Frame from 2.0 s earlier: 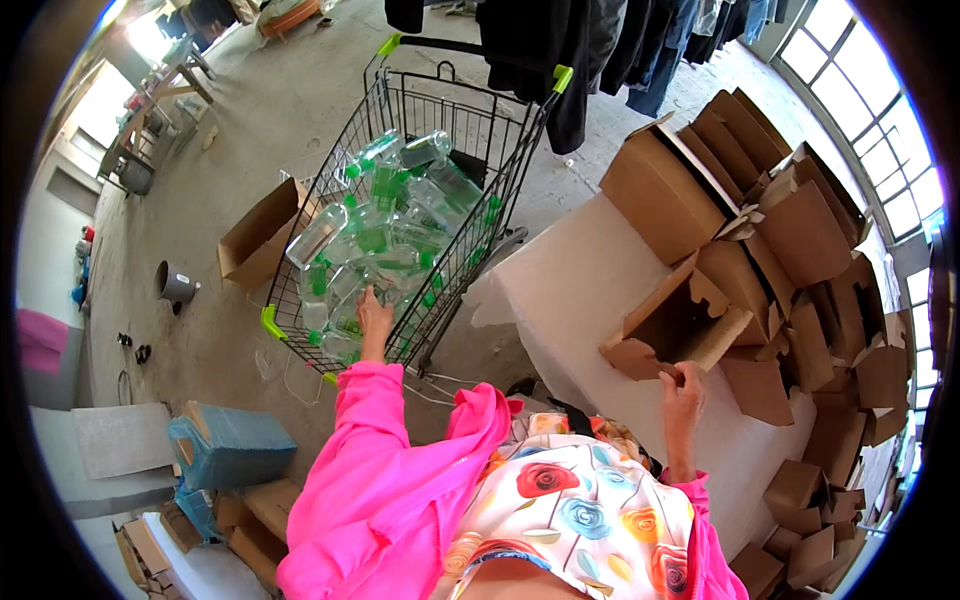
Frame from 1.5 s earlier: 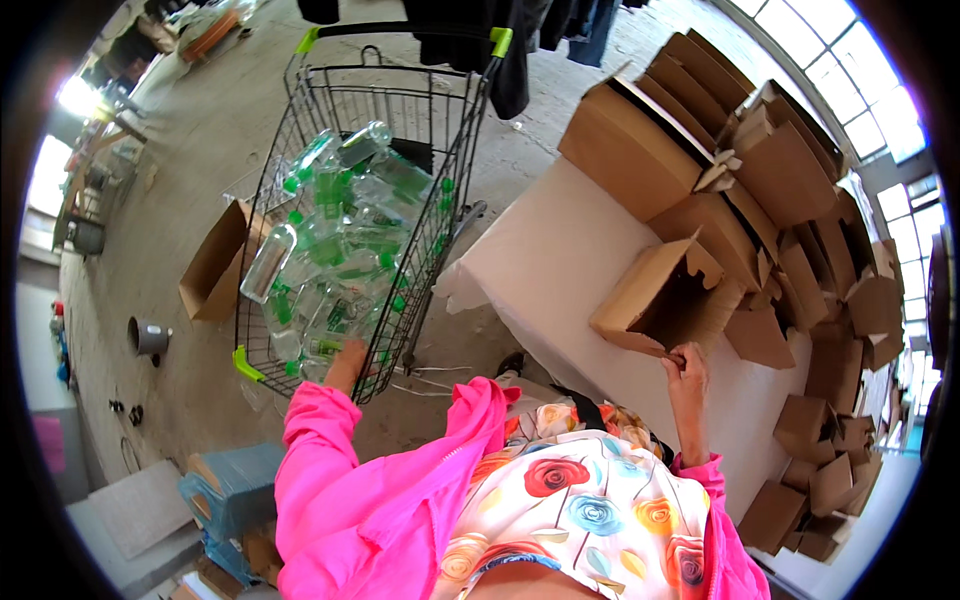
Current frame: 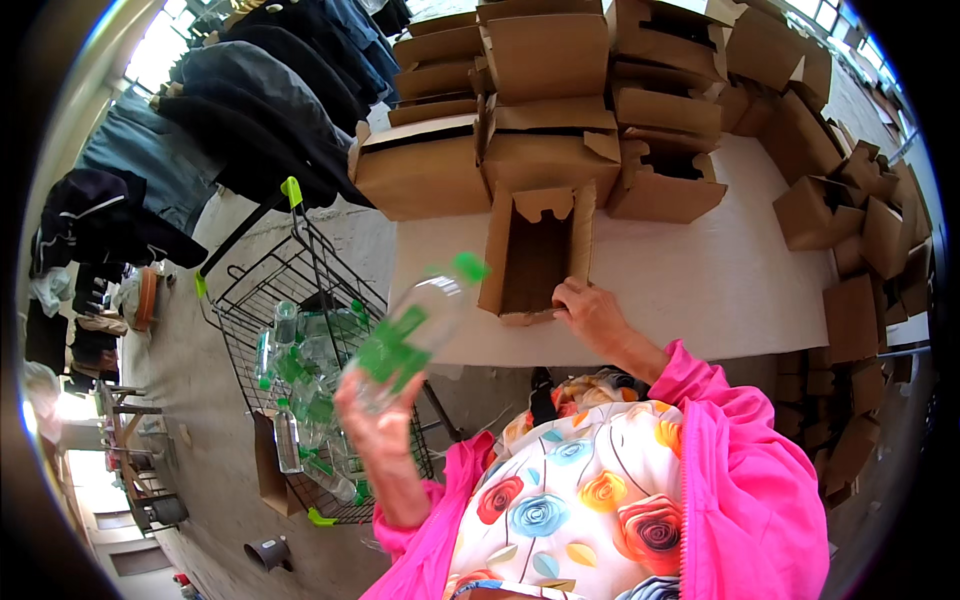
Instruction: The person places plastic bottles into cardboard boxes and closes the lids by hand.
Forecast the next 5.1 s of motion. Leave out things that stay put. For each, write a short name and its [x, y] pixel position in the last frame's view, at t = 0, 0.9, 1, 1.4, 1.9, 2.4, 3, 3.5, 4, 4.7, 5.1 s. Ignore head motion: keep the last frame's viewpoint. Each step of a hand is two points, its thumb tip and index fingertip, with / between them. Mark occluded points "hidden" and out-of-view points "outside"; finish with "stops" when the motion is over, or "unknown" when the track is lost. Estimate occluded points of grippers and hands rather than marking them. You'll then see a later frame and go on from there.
creased brown cardboard box: [537, 252] [525, 250] [526, 252] [520, 256] [519, 256] [516, 263] [546, 255] [521, 265] [530, 294] [513, 297] [524, 310]
clear plastic bottle with green cap: [408, 333] [523, 267] [531, 265] [534, 279] [531, 272] [516, 295] hidden hidden hidden hidden hidden
left hand: [349, 379]/[362, 354] [541, 276]/[509, 249] [547, 277]/[523, 244] [542, 313]/[536, 286] [535, 300]/[531, 273] [502, 324]/[472, 296] [568, 323]/[562, 287] [522, 320]/[503, 305] [511, 333]/[501, 327] [488, 332]/[479, 324] [488, 341]/[484, 327]
right hand: [560, 312]/[564, 304] [571, 311]/[568, 306] [572, 311]/[567, 306] [575, 313]/[569, 307] [569, 320]/[564, 313] [548, 326]/[550, 316] [568, 286]/[575, 246] [540, 195]/[537, 192] [555, 218]/[550, 227] [539, 232]/[531, 239] [551, 241]/[541, 253]

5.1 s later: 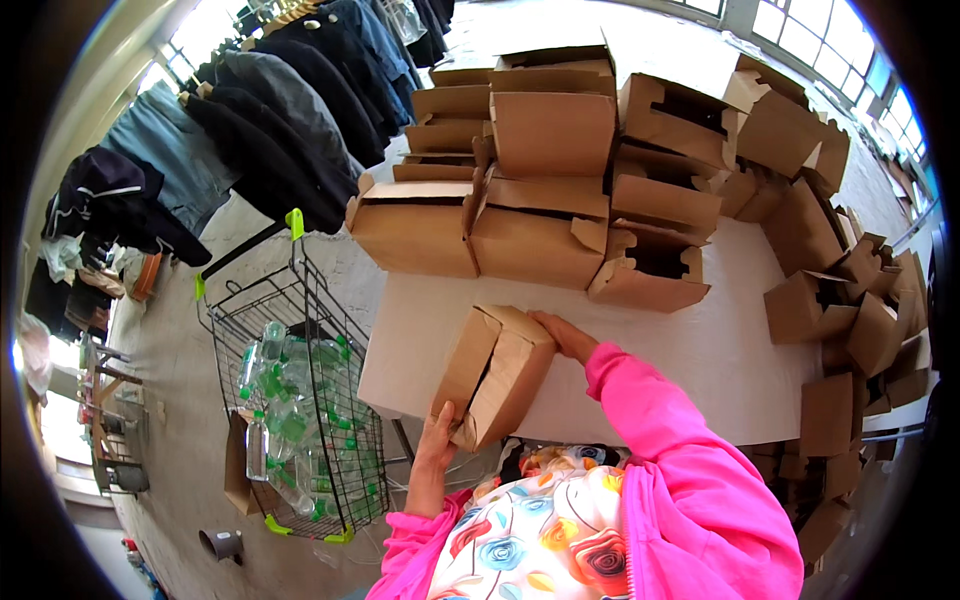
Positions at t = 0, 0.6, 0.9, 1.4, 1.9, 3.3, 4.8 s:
creased brown cardboard box: [494, 375] [539, 226] [541, 163] [530, 179] [537, 182] stops
medium brown cardboard box: [807, 307] [807, 307] [807, 307] [807, 307] [807, 307] [709, 380] [577, 337]
left hand: [450, 402]/[451, 387] [469, 225]/[464, 211] [503, 123]/[493, 114] [482, 138]/[480, 133] [480, 135]/[482, 133] [456, 361]/[461, 347] [278, 451]/[281, 452]
right hand: [530, 314]/[519, 323] [630, 207]/[603, 201] [619, 187]/[603, 179] [599, 154]/[592, 149] [724, 249]/[726, 239] [762, 409]/[742, 409] [566, 327]/[584, 337]

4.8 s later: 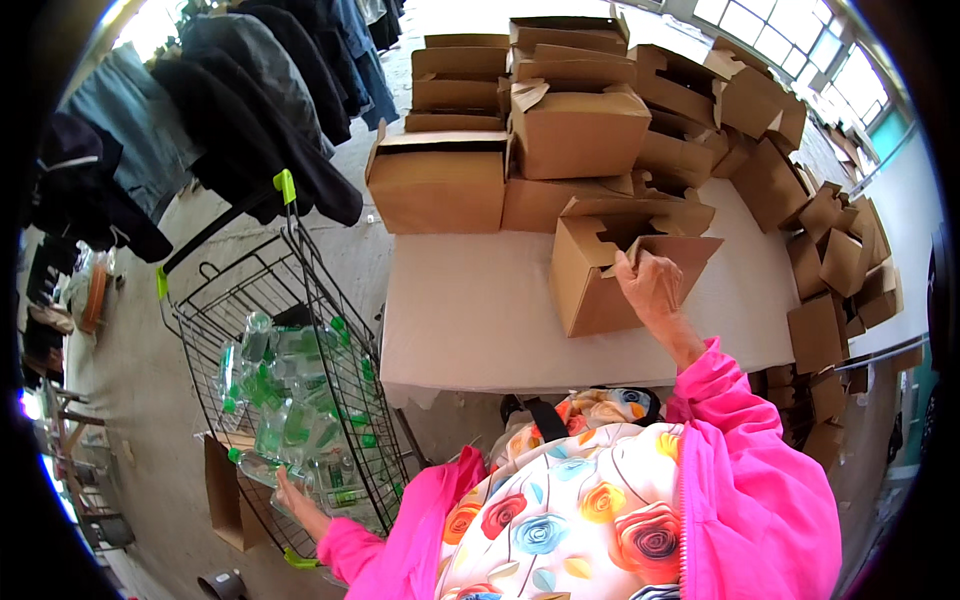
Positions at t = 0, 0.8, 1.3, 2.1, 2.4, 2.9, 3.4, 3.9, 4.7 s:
medium brown cardboard box: [627, 267] [644, 289] [645, 293] [623, 287] [612, 288] [621, 293] [640, 283] [629, 291] [619, 297]
clear plastic bottle with green cap: [267, 469] [694, 223] [763, 230] [672, 286] hidden hidden hidden hidden hidden
left hand: [283, 470]/[282, 471] [591, 263]/[575, 222] [591, 279]/[571, 234] [613, 297]/[606, 265] [596, 281]/[586, 263] [615, 286]/[610, 281] [594, 289]/[599, 241] [571, 277]/[551, 258] [569, 290]/[546, 272]
right hand: [620, 256]/[633, 266] [620, 275]/[627, 271] [641, 262]/[645, 248] [615, 305]/[611, 267] [599, 294]/[593, 268] [615, 277]/[608, 272] [674, 251]/[677, 238] [676, 257]/[668, 252] [667, 300]/[642, 296]

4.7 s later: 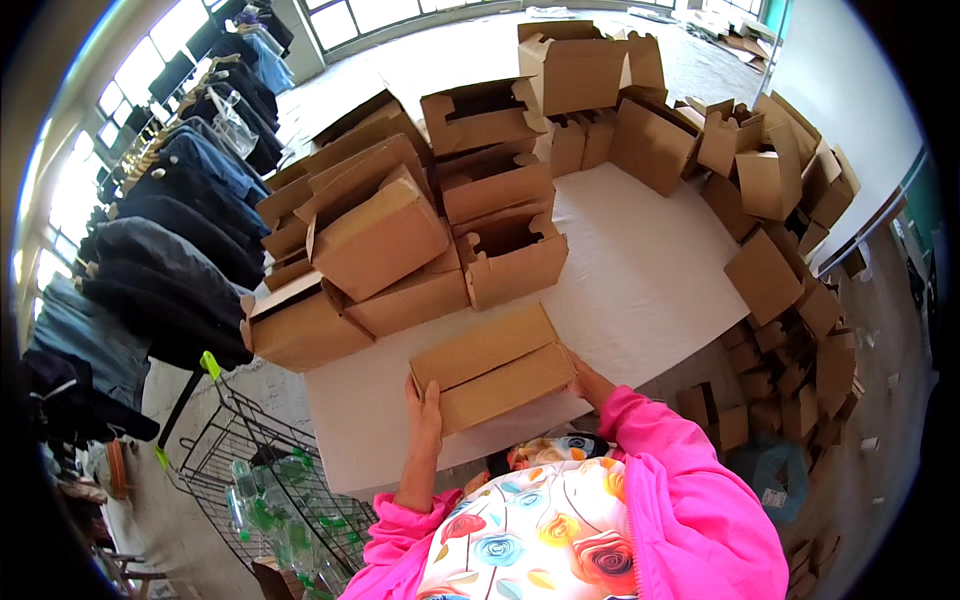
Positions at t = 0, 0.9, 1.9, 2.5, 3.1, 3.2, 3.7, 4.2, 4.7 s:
medium brown cardboard box: [492, 367] [643, 224] [601, 188] stops
large brown cardboard box: [574, 69] [574, 69] [577, 66] [609, 45] [412, 375] [393, 395] [426, 390] stops
clear plastic bottle with green cap: hidden hidden hidden hidden hidden hidden [361, 579] [345, 577] [273, 535]
left hand: [436, 383]/[420, 369] [603, 215]/[582, 202] [576, 218]/[565, 188] [581, 266]/[576, 249] [364, 551]/[352, 549] [348, 569]/[335, 569] [371, 573]/[378, 591] [352, 577]/[364, 592] [273, 551]/[246, 520]
right hand: [557, 342]/[534, 346] [683, 228]/[666, 228] [602, 63]/[597, 36] [679, 70]/[672, 59] [497, 306]/[470, 306] [462, 346]/[435, 353] [492, 362]/[458, 367] [499, 368]/[462, 368] [498, 372]/[464, 370]

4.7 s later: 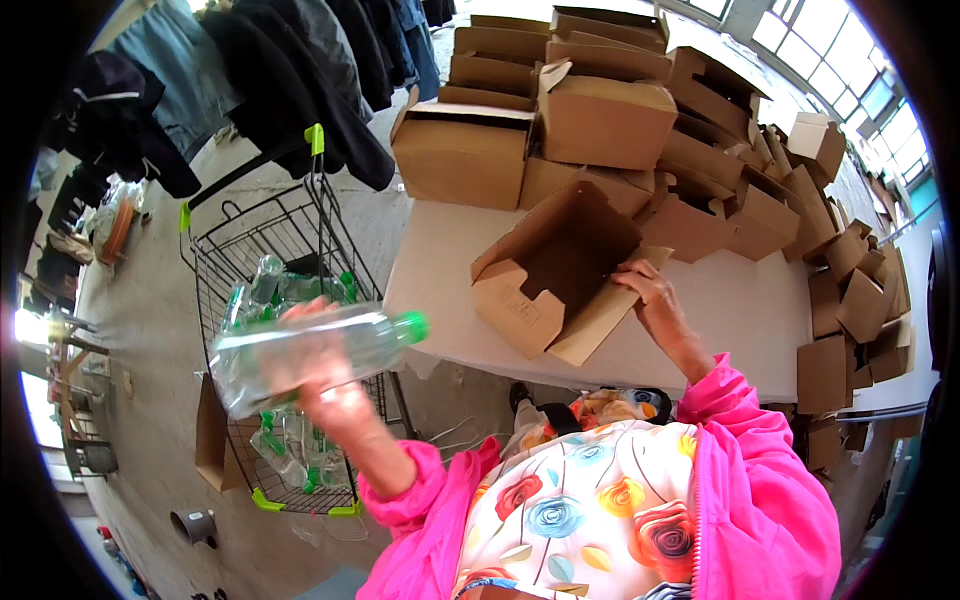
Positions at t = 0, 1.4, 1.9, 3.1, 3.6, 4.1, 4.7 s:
large brown cardboard box: [566, 274] [530, 278] [536, 289] [730, 216] [723, 132] [703, 139] [698, 137]
small narrow brown cardboard box: [760, 149] [760, 149] [760, 149] [760, 149] [760, 149] [760, 149] [737, 137]
left hand: [311, 376]/[282, 319] [508, 293]/[483, 258] [511, 312]/[485, 298] [704, 240]/[675, 178] [694, 96]/[664, 72] [672, 92]/[665, 64] [672, 88]/[666, 67]
right hand: [642, 299]/[620, 278] [590, 271]/[574, 239] [572, 255]/[573, 216] [798, 244]/[782, 214] [774, 154]/[767, 151] [752, 157]/[748, 156] [717, 159]/[725, 161]

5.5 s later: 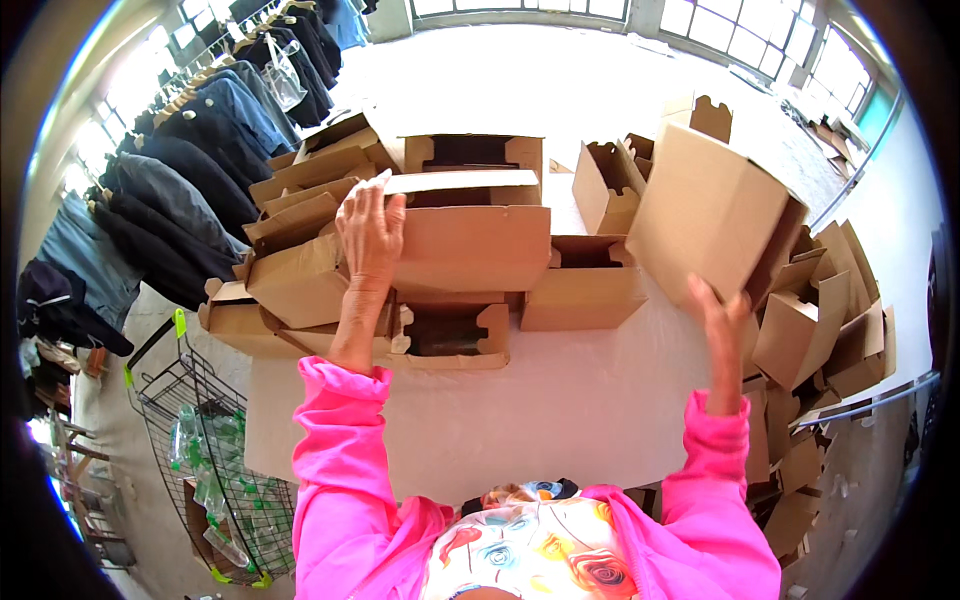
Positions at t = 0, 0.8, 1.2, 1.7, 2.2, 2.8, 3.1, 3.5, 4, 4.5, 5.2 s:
small narrow brown cardboard box: [714, 220] [308, 433] [338, 421] [339, 420] [339, 422] [348, 422] [361, 419] [351, 434] [350, 424] [356, 423] [360, 425]
clear plastic bottle with green cap: hidden hidden hidden [213, 489] [207, 489] [215, 451] [321, 410] [393, 426] [369, 428] hidden hidden
left hand: [400, 198]/[387, 175] [238, 500]/[227, 490] [252, 510]/[236, 502] [236, 498]/[223, 481] [223, 493]/[208, 504] [242, 468]/[211, 420] [342, 437]/[322, 393] [389, 447]/[390, 397] [348, 431]/[346, 403] [330, 439]/[296, 408] [333, 434]/[309, 407]
right hand: [696, 278]/[702, 268] [361, 471]/[352, 458] [377, 450]/[375, 431] [378, 460]/[385, 441] [374, 459]/[379, 447] [377, 453]/[379, 448] [394, 450]/[397, 447] [414, 459]/[415, 454] [405, 446]/[409, 440] [404, 427]/[412, 407] [413, 422]/[408, 403]

